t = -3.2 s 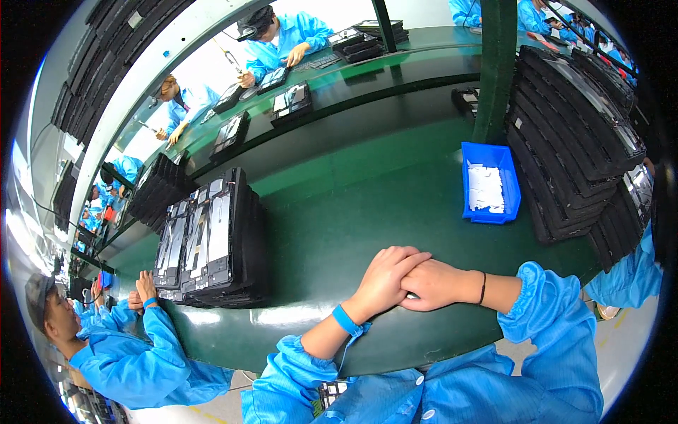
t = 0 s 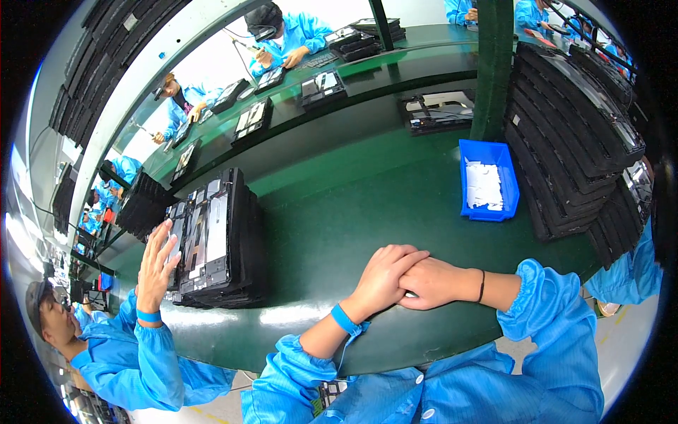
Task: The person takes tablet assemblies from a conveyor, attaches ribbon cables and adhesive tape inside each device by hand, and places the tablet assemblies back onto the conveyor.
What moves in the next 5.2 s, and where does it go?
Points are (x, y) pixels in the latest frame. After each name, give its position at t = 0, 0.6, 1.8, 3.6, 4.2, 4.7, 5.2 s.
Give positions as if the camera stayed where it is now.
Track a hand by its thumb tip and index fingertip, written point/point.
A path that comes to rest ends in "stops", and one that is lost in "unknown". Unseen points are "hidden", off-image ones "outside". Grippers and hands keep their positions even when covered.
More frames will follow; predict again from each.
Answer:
open tablet assembly: (441, 110) (441, 110) (441, 110) (441, 110) (441, 110) (441, 110) (351, 144)

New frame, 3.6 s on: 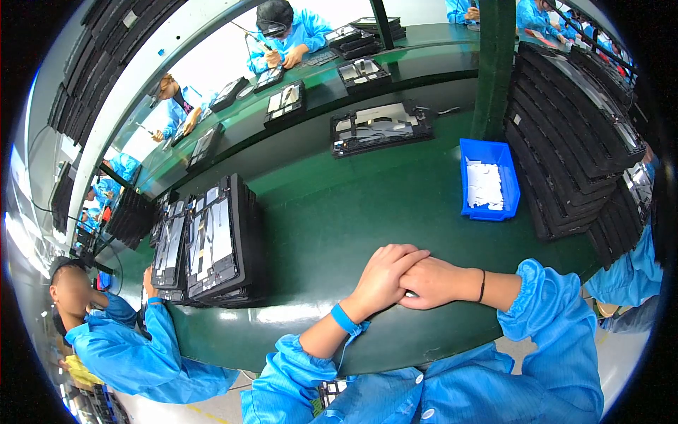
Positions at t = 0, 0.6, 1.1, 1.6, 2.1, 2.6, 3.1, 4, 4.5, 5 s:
open tablet assembly: (380, 127) (380, 127) (380, 127) (367, 141) (349, 145) (381, 199) (397, 254) stops
wide black and gold ribbon cable: hidden hidden hidden (346, 153) (346, 153) (346, 153) (346, 153) (410, 335) (389, 271) (391, 271)
left hand: (411, 279)/(427, 253) (412, 278)/(429, 251) (405, 244)/(412, 234) (412, 244)/(418, 237) (408, 237)/(414, 225) (347, 245)/(336, 229) (382, 283)/(368, 256) (383, 314)/(394, 315) (391, 263)/(386, 259) (390, 264)/(383, 260)

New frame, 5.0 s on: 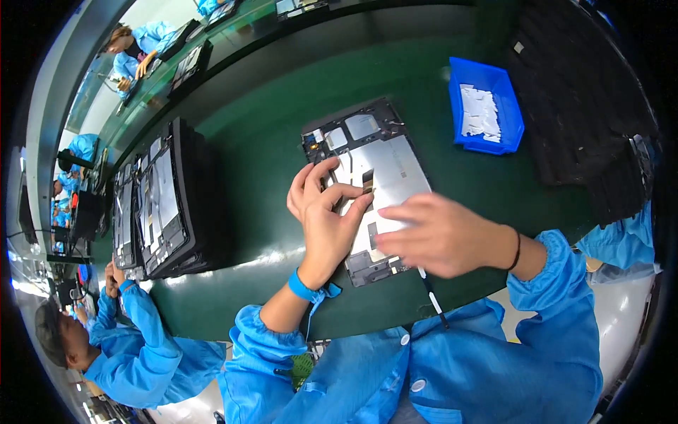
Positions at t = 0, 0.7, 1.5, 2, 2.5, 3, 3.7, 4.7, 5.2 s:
narrow black and white ribbon cable: (431, 294) (431, 294) (424, 290) (398, 312) (396, 179) stops
wide black and gold ribbon cable: (370, 207) (365, 196) (360, 158) stops
left hand: (369, 201)/(361, 197) (363, 221)/(373, 207) (397, 251)/(404, 252) (411, 271)/(412, 272) (395, 191)/(388, 192) stops
right hand: (407, 262)/(385, 251) (422, 263)/(401, 260) (410, 244)/(408, 234) (429, 174)/(430, 170) (435, 224)/(432, 217) (428, 241)/(421, 236) (423, 243)/(419, 237) (421, 242)/(418, 238) (424, 249)/(415, 238)

